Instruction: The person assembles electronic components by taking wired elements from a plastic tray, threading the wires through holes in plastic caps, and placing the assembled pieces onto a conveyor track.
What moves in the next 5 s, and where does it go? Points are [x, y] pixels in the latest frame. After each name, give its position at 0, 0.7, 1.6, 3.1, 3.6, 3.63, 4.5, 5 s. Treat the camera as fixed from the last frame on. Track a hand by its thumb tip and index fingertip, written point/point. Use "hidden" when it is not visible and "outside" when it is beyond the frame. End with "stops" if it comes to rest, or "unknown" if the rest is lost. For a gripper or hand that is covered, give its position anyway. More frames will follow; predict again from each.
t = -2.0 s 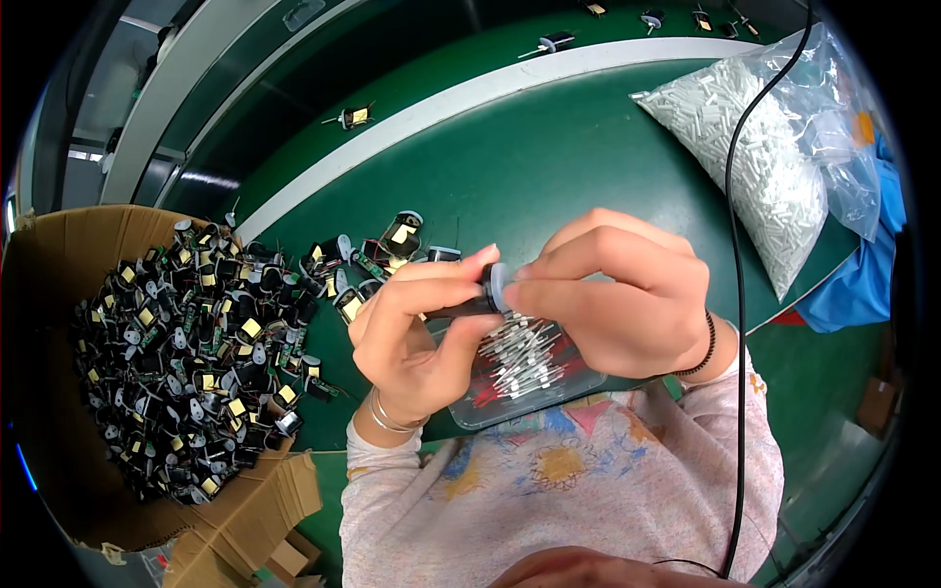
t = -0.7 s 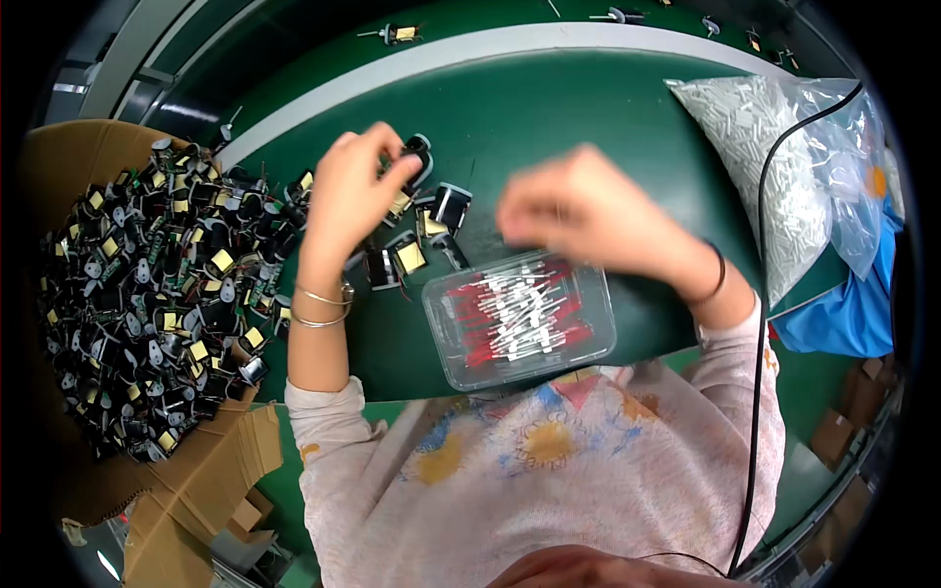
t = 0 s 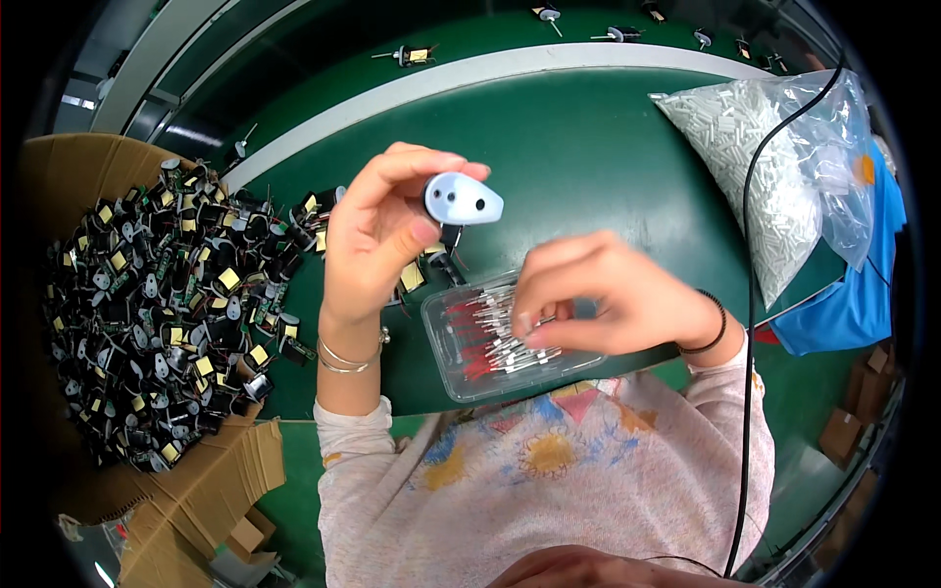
black component with grey cap: [459, 200] [531, 264] [502, 217] [555, 200] [570, 208] [570, 207] [555, 212] [435, 75]
white rod with red wires: [535, 323] [607, 158] [660, 241] [591, 266] [594, 254] [594, 251] [518, 96] [488, 50]
left hand: [448, 224]/[460, 157] [530, 332]/[544, 252] [525, 262]/[506, 197] [527, 261]/[478, 210] [522, 259]/[484, 214] [522, 259]/[486, 215] [503, 269]/[478, 246] [406, 124]/[390, 98]
right hand: [547, 331]/[536, 322] [570, 205]/[584, 172] [635, 252]/[679, 219] [585, 287]/[611, 270] [573, 281]/[590, 264] [568, 280]/[586, 265] [575, 265]/[551, 240] [473, 64]/[464, 61]

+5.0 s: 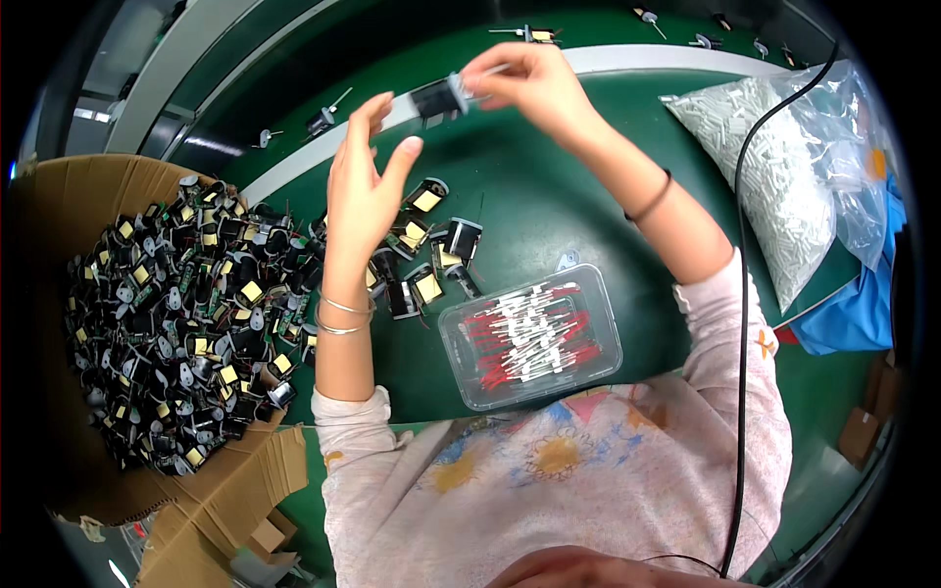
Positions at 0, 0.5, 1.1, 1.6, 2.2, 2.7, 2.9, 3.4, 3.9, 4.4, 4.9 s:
black component with grey cap: [438, 98] [498, 28] stops
black component with grey cap: [426, 197] [433, 188] [477, 210] [507, 259] [522, 279] [517, 285] [517, 293] [512, 301] [497, 251] [513, 264] [509, 257]
white rod with red wires: [487, 73] [507, 47] stops
white rod with red wires: hidden hidden hidden [566, 178] [573, 199] [569, 199] [577, 209] [615, 226] [644, 274] [629, 289] [595, 306]
left hand: [416, 143]/[398, 117] [447, 193]/[432, 180] [486, 225]/[471, 186] [532, 299]/[531, 242] [551, 324]/[541, 260] [538, 331]/[540, 263] [534, 343]/[539, 272] [533, 358]/[535, 282] [541, 273]/[494, 216] [549, 286]/[506, 237] [541, 281]/[499, 229]
right hand: [478, 78]/[470, 76] [498, 115]/[489, 89] [541, 332]/[533, 323] [576, 176]/[556, 160] [564, 216]/[548, 211] [559, 222]/[541, 215] [559, 240]/[549, 229] [585, 239]/[585, 221] [598, 283]/[623, 252] [604, 289]/[626, 276] [606, 333]/[601, 311]

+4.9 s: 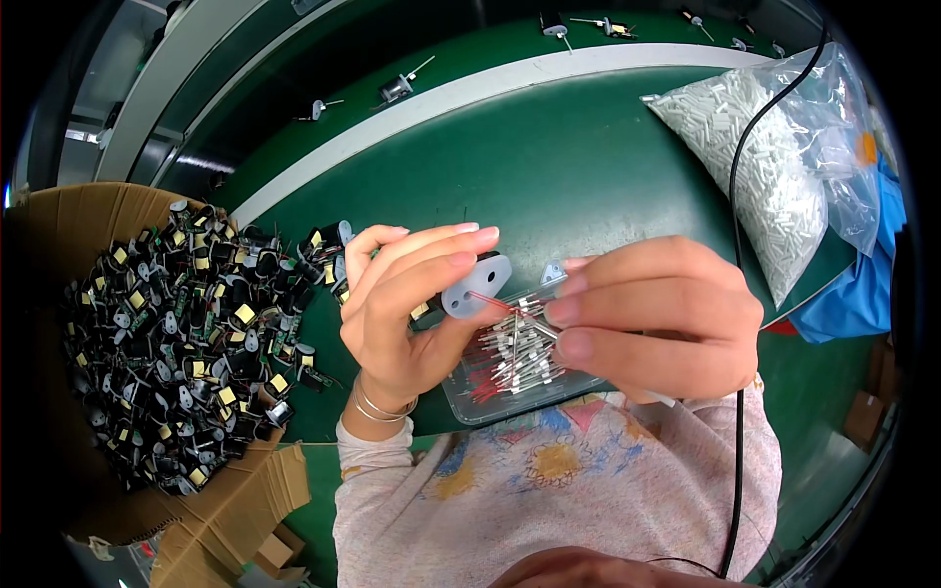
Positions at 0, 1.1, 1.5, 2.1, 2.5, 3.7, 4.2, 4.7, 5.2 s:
black component with grey cap: [472, 287] [484, 278] [483, 283] [503, 23] hidden [533, 14] stops
black component with grey cap: hidden hidden [448, 250] [448, 250] [447, 253] [475, 288] [482, 324] [480, 309] [473, 288]
white rod with red wires: [556, 335] [514, 274] [513, 276] [530, 23] hidden [559, 13] stops
white rod with red wires: hidden hidden hidden hidden hidden [504, 239] [541, 252] [577, 221] [605, 301]
left hand: [515, 301]/[466, 256] [494, 299]/[461, 278] [496, 299]/[470, 280] [435, 230]/[415, 205] [460, 256]/[435, 226] [496, 320]/[493, 265] [496, 368]/[506, 298] [505, 361]/[500, 287] [509, 290]/[463, 254]
right hand: [576, 356]/[570, 334] [562, 287]/[540, 273] [547, 285]/[528, 268] [532, 18]/[533, 11] [502, 230]/[486, 221] [532, 247]/[508, 223] [527, 272]/[517, 254] [574, 235]/[573, 204] [580, 302]/[611, 282]

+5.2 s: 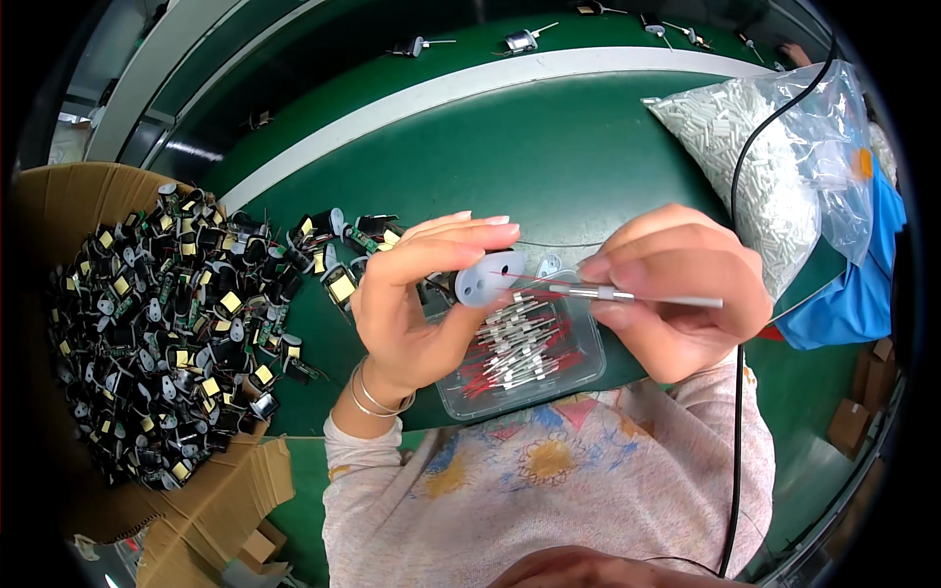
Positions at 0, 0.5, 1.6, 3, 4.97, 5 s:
black component with grey cap: [482, 278] [497, 284] [508, 281] [538, 271] [466, 63] [466, 62]
white rod with red wires: [617, 295] [617, 292] [560, 333] [520, 271] hidden hidden
left hand: [513, 283]/[470, 243] [512, 292]/[469, 257] [507, 292]/[446, 260] [496, 317]/[451, 274] [425, 211]/[408, 184] [415, 210]/[399, 180]
right hand: [590, 296]/[626, 276] [593, 289]/[617, 263] [567, 319]/[581, 310] [560, 277]/[545, 267] [515, 341]/[506, 331] [517, 342]/[508, 332]

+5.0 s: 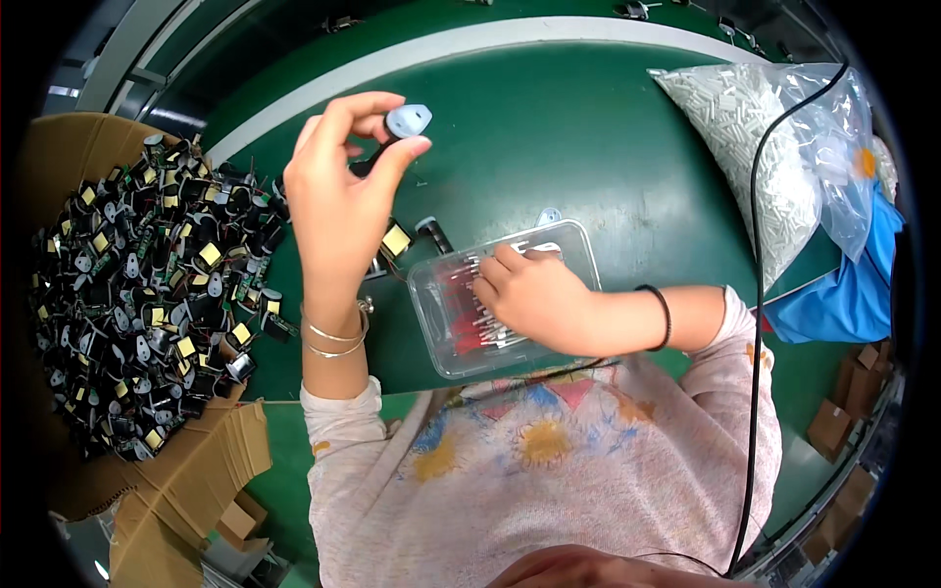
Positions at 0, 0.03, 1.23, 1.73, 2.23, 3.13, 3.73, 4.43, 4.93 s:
black component with grey cap: [403, 123] [401, 120] [501, 195] [501, 192] [504, 177] [509, 177] [513, 177] [519, 174] [531, 191]
white rod with red wires: hidden hidden [647, 117] [624, 205] [616, 244] [611, 234] [573, 247] [575, 242] [544, 233]
left hand: [425, 145]/[409, 114] [415, 142]/[401, 109] [521, 260]/[504, 182] [509, 230]/[492, 171] [512, 235]/[477, 167] unknown
right hand: [510, 298]/[501, 286] [512, 299]/[504, 286] [635, 128]/[650, 89] [612, 217]/[647, 178] [603, 247]/[637, 211] [602, 241]/[629, 203] [619, 273]/[612, 250] [614, 320]/[605, 248] [578, 263]/[576, 226]

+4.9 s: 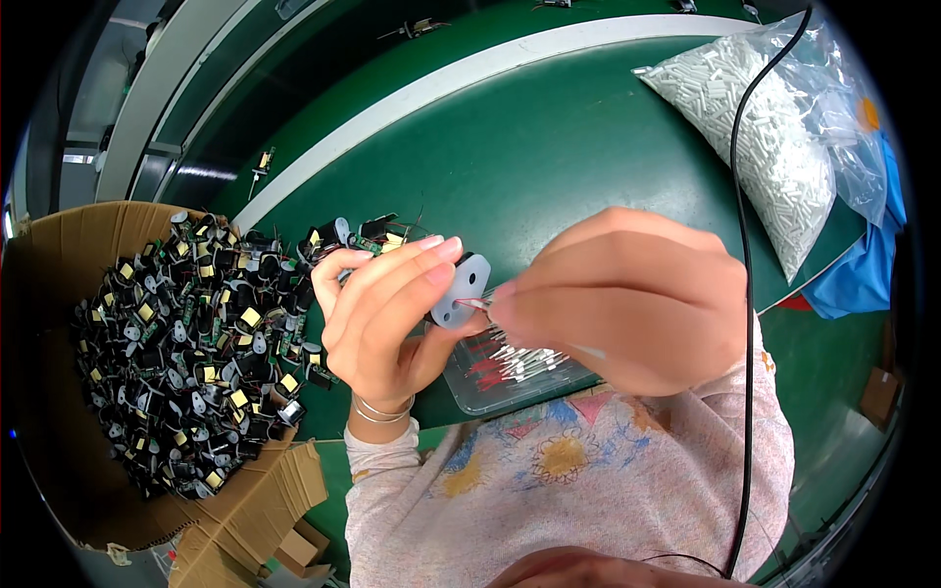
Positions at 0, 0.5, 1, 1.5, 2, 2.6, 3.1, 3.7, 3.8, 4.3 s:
black component with grey cap: [459, 291] [439, 287] [445, 292] [422, 267] [410, 51] stops
black component with grey cap: hidden hidden hidden hidden [385, 235] [385, 211] [401, 217] [418, 245] [418, 242] [486, 281]
white rod with red wires: [494, 310] [474, 281] [464, 151] [457, 83] [453, 45] stops
white rod with red wires: hidden hidden hidden hidden hidden hidden hidden [496, 293] [500, 293] [512, 174]
left hand: [495, 308]/[443, 265] [486, 326]/[415, 264] [478, 307]/[429, 300] [456, 271]/[411, 257] [394, 241]/[385, 229] [369, 220]/[355, 213] [403, 231]/[383, 211] [468, 265]/[379, 184] [463, 281]/[382, 186] [500, 325]/[506, 246]
right hand: [535, 327]/[516, 305] [517, 271]/[500, 265] [537, 309]/[490, 270] [473, 244]/[462, 234] [454, 38]/[464, 34] [539, 325]/[522, 313] [507, 337]/[497, 330] [500, 250]/[471, 242] [505, 253]/[473, 244] [547, 137]/[527, 110]

